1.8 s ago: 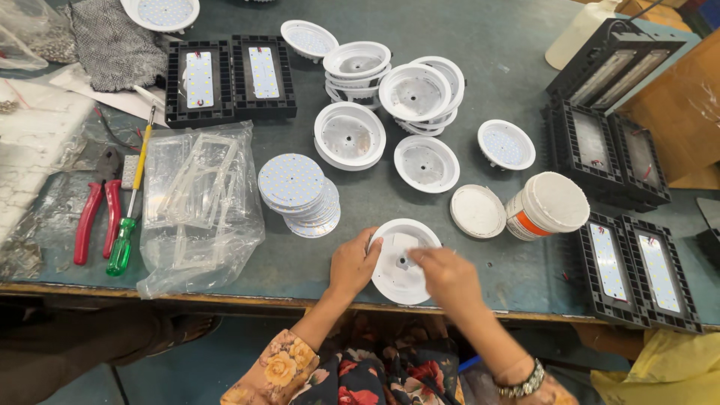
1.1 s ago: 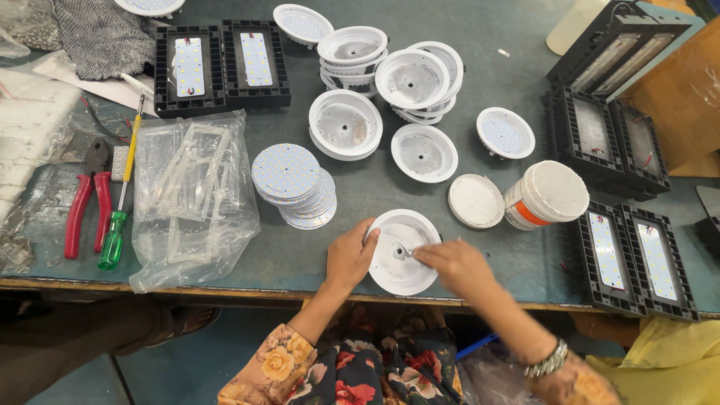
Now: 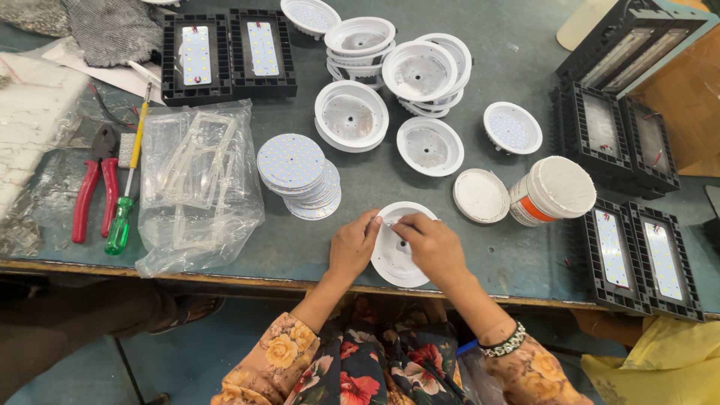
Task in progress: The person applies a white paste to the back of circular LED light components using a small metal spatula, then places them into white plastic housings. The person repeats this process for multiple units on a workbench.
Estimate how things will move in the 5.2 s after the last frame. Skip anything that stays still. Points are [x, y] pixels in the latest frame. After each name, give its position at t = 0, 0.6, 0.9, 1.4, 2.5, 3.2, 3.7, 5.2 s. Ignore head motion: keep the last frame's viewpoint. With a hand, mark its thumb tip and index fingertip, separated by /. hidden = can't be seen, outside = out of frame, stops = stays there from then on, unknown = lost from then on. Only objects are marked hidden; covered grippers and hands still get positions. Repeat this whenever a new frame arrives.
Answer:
small metal spatula: [389, 226] [411, 254] [401, 264] [423, 257] [464, 254] [460, 254] [424, 273] [432, 275]
white round plastic housing: [404, 244] [408, 244] [409, 244] [409, 242] [439, 248] stops
circular LED board: [290, 161] [290, 161] [290, 161] [290, 161] [300, 168] [344, 197] [409, 252] [420, 263]
left hand: [379, 220]/[380, 212] [377, 218]/[378, 212] [377, 218]/[378, 213] [376, 218]/[377, 212] [322, 181]/[305, 124] [300, 194]/[325, 134] [368, 244]/[397, 199] [394, 248]/[421, 207]
right hand: [413, 239]/[398, 229] [429, 267]/[414, 254] [414, 278]/[402, 263] [427, 271]/[422, 258] [478, 257]/[469, 250] [467, 263]/[461, 247] [426, 298]/[424, 283] [455, 296]/[443, 283]

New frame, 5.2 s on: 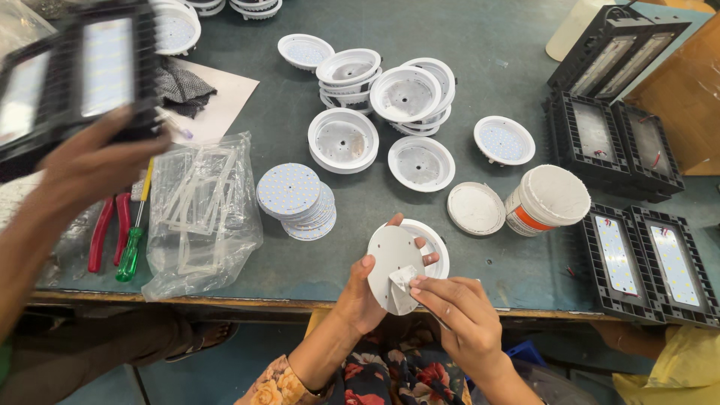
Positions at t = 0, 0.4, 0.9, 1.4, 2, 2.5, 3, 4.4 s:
small metal spatula: [408, 281] [413, 310] [418, 253] [411, 273] [420, 268] [415, 302] [411, 280] [411, 286]
circular LED board: [395, 269] [382, 257] [406, 283] [402, 280] [397, 273] [392, 267] [405, 272] [392, 265]
left hand: [367, 256]/[401, 216] [350, 241]/[381, 207] [375, 274]/[410, 229] [373, 262]/[407, 228] [367, 270]/[399, 221] [364, 270]/[392, 219] [393, 311]/[396, 223] [369, 277]/[383, 216]
right hand: [433, 300]/[418, 287] [438, 323]/[426, 311] [442, 271]/[429, 254] [436, 293]/[422, 278] [444, 286]/[438, 270] [438, 314]/[426, 301] [435, 298]/[430, 282] [429, 306]/[421, 291]

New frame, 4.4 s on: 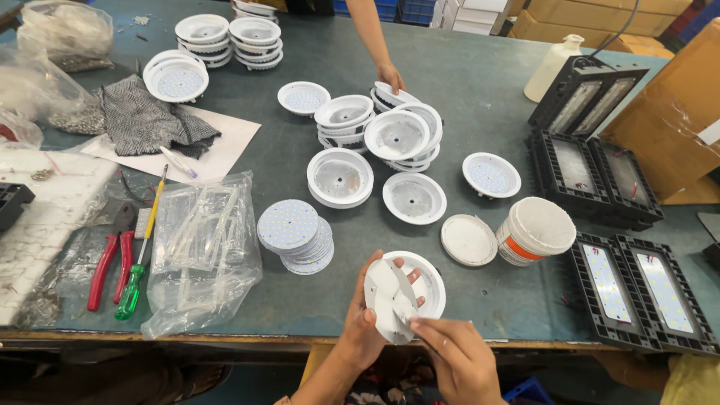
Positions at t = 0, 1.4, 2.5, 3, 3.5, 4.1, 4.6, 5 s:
small metal spatula: [409, 322] [441, 318] [494, 348] [536, 358] [507, 326] [483, 301] [462, 284] [458, 287]
white round plastic housing: [412, 286] [412, 286] [412, 286] [412, 286] [412, 286] [402, 296] [264, 144] [248, 103]
circular LED board: [390, 300] [388, 311] [392, 300] [416, 294] [408, 292] [401, 297] [264, 146] [248, 105]
left hand: [368, 313]/[380, 253] [372, 330]/[389, 263] [370, 295]/[395, 252] [427, 322]/[428, 269] [403, 328]/[396, 291] [372, 278]/[368, 273] [243, 146]/[244, 156] [251, 114]/[229, 110]
right hand: [428, 343]/[419, 326] [443, 324]/[440, 307] [500, 364]/[501, 349] [542, 366]/[542, 350] [524, 335]/[523, 324] [499, 306]/[494, 297] [469, 267]/[460, 260] [478, 287]/[474, 281]

